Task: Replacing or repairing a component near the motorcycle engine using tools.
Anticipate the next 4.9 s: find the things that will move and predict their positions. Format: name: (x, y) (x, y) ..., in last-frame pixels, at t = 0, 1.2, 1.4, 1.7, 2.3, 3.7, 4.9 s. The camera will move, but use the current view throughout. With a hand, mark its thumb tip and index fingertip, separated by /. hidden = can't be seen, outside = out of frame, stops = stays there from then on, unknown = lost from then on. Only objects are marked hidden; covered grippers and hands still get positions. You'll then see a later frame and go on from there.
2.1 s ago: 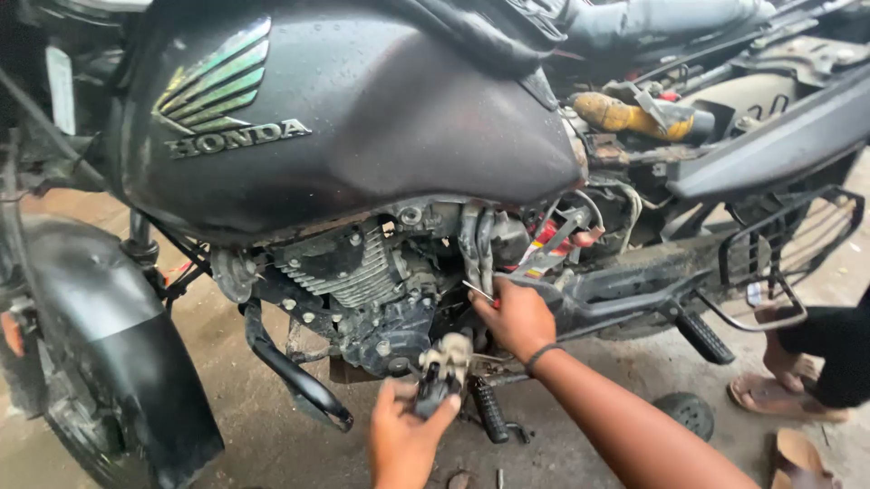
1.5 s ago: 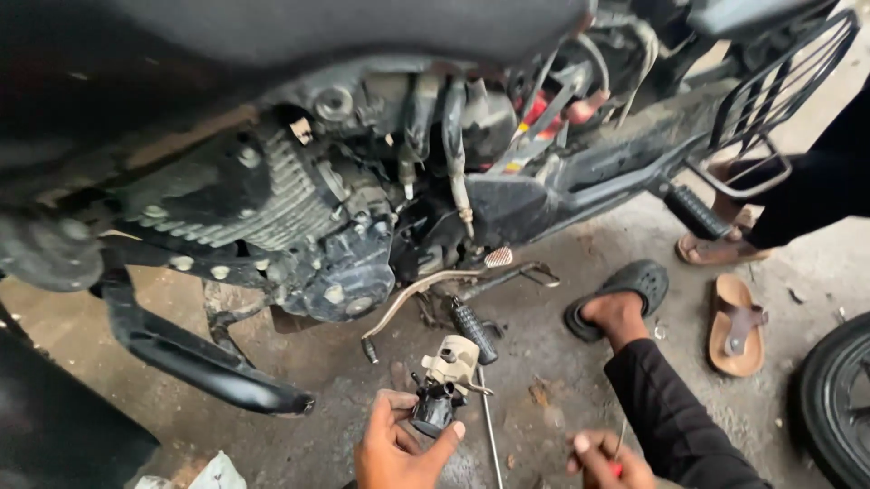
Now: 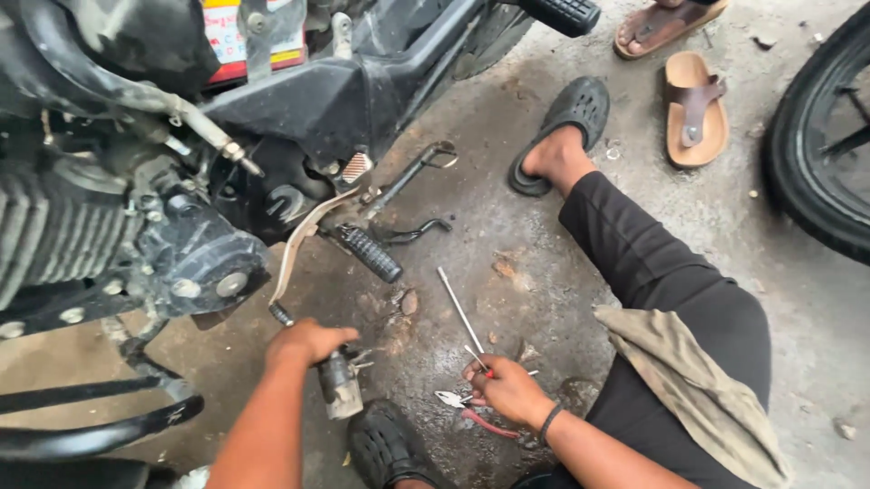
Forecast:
black cylindrical fuel pump: (334, 369) (349, 349) (348, 334) (342, 328) (313, 305) (365, 302) (343, 346)
beige plastic pump housing: (344, 399) (339, 381) (336, 372) (332, 360) (300, 329) (350, 339) (336, 372)
small red-handled screwdriver: (487, 371) (485, 364) (487, 364) (487, 360) stops
left hand: (353, 335)/(320, 337) (389, 332)/(365, 309) (377, 316)/(356, 326) (377, 311)/(345, 281) (358, 287)/(355, 284) (377, 316)/(353, 290) (372, 327)/(341, 301)
right hand: (469, 378)/(467, 380) (470, 371)/(467, 373) (471, 371)/(469, 373) (472, 369)/(468, 368) (474, 365)/(470, 366) (480, 360)/(474, 358) (478, 361)/(472, 358)

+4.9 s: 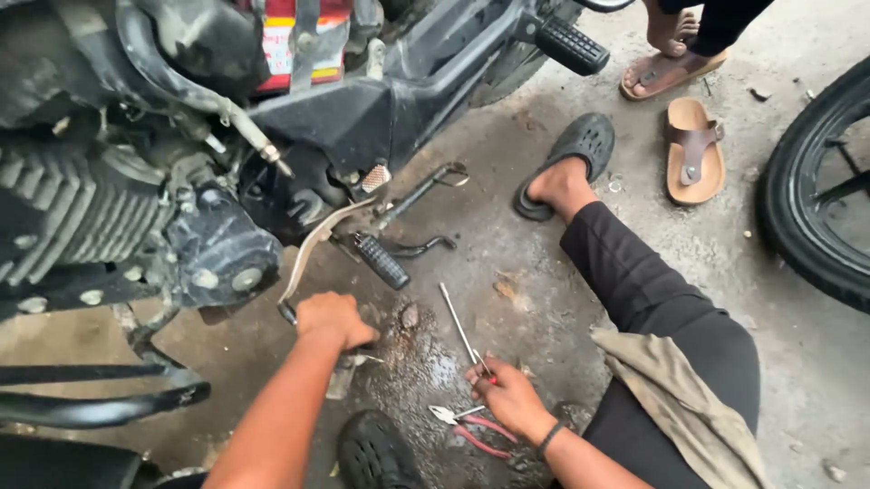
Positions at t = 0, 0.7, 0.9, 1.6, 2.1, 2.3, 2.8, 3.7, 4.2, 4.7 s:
black cylindrical fuel pump: (347, 356) (379, 355) (391, 354) (384, 324) (385, 341) (350, 334) (394, 308) (295, 342) (293, 341) (317, 343)
beige plastic pump housing: (339, 382) (368, 384) (379, 384) (379, 386) (384, 395) (356, 390) (392, 368) (348, 349) (355, 340) (357, 298)
small red-handled screwdriver: (489, 376) (500, 358) (519, 372) (518, 359) (536, 375) (519, 355) (510, 353) (481, 347) (439, 342) (470, 321)
left hand: (377, 338)/(348, 311) (396, 326)/(366, 305) (415, 328)/(375, 306) (409, 331)/(363, 314) (408, 337)/(369, 316) (373, 329)/(350, 307) (412, 318)/(384, 301) (281, 337)/(296, 317) (240, 361)/(275, 310) (312, 310)/(341, 308)
right hand: (478, 381)/(471, 378) (489, 373)/(479, 372) (485, 359)/(477, 360) (510, 370)/(498, 370) (504, 361)/(494, 361) (497, 357)/(487, 354) (507, 355)/(497, 352) (423, 377)/(424, 319) (386, 372)/(385, 310) (419, 318)/(430, 288)

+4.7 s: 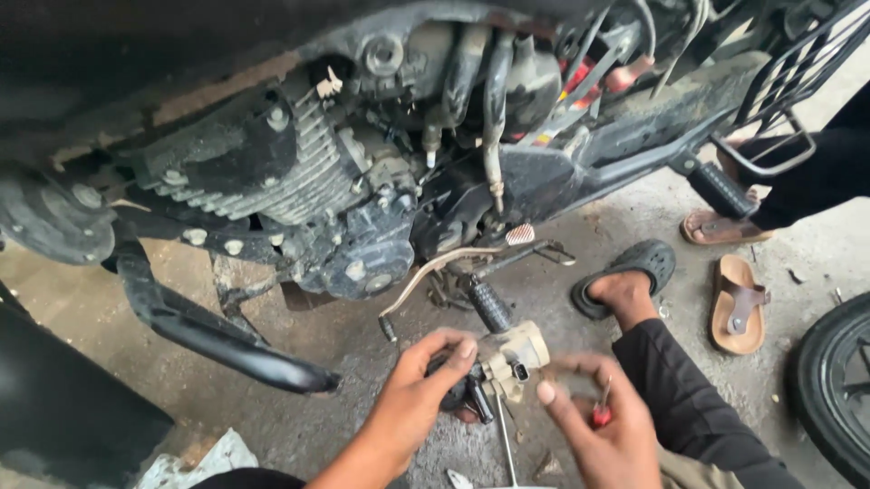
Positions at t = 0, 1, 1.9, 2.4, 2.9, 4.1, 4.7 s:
black cylindrical fuel pump: (457, 382) (422, 365) (455, 380) (436, 375) (446, 381) (427, 380) (461, 386)
beige plastic pump housing: (514, 353) (458, 310) (484, 330) (479, 344) (488, 356) (472, 373) (500, 419)
small red-handled screwdriver: (601, 413) (557, 427) hidden hidden hidden hidden hidden
small beige plastic clip: hidden (533, 367) (526, 399) (514, 397) (507, 414) (545, 380) (535, 417)
left hand: (471, 349)/(483, 355) (408, 322)/(432, 322) (448, 342)/(455, 325) (429, 334)/(430, 321) (429, 331)/(437, 331) (444, 342)/(430, 342) (496, 355)/(482, 367)
right hand: (546, 392)/(557, 365) (540, 393)/(524, 383) (488, 379)/(505, 348) (467, 391)/(487, 372) (473, 392)/(497, 375) (500, 385)/(503, 358) (499, 465)/(488, 368)

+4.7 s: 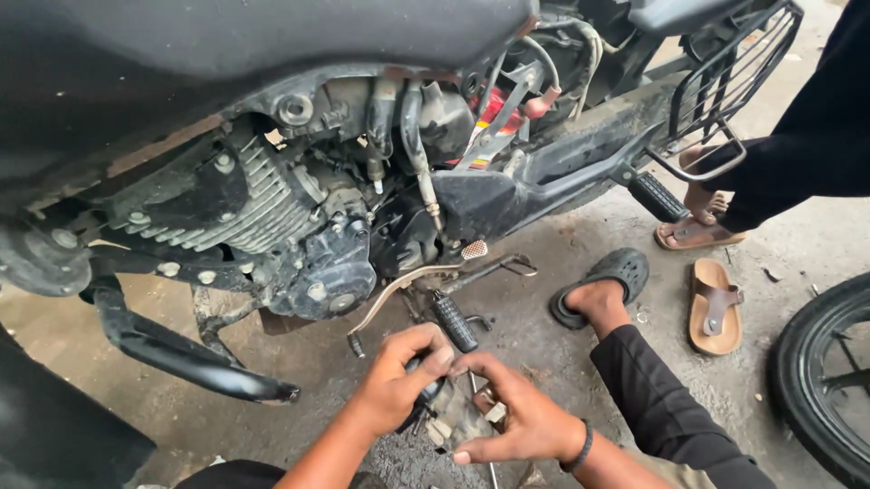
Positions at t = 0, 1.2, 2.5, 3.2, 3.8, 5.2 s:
black cylindrical fuel pump: (424, 386) (433, 367) (422, 372) (423, 348) (399, 322) (405, 367)
beige plastic pump housing: (461, 414) (459, 409) (450, 425) (455, 385) (459, 377) (498, 315)
small beige plastic clip: (496, 412) (520, 414) (522, 408) (472, 389) (474, 381) hidden
left hand: (451, 353)/(443, 367) (475, 359)/(455, 360) (441, 327)/(437, 339) (425, 301)/(411, 315) (414, 295)/(383, 304) (417, 364)/(394, 349)
right hand: (463, 459)/(452, 368) (474, 443)/(469, 376) (469, 428)/(492, 407) (443, 404)/(465, 354) (454, 398)/(482, 346) (518, 325)/(527, 328)

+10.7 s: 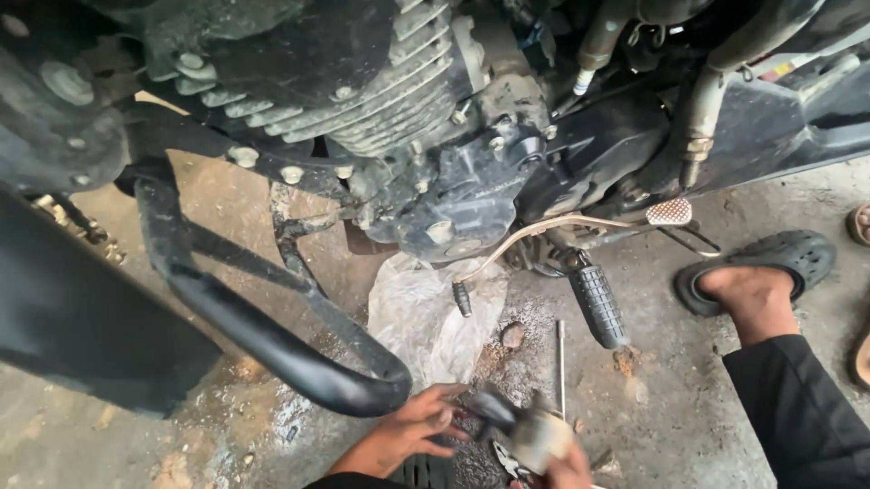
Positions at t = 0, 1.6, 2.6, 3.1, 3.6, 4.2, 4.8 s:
black cylindrical fuel pump: (495, 407) outside (517, 463) (683, 446) (570, 467) (558, 459) (556, 464)
beige plastic pump housing: (540, 437) (447, 366) stops
small red-handled screwdriver: hidden (510, 401) hidden hidden outside (603, 467) (589, 434)
left hand: (450, 412)/(459, 386) outside (556, 470)/(510, 408) (616, 438)/(577, 361) (581, 422)/(557, 388) (584, 426)/(570, 431) (580, 427)/(564, 441)
right hand: (533, 478)/(537, 442) (503, 389)/(490, 368) outside/(566, 450) outside/(712, 460) outside/(590, 447) (614, 477)/(597, 440) (586, 441)/(588, 414)

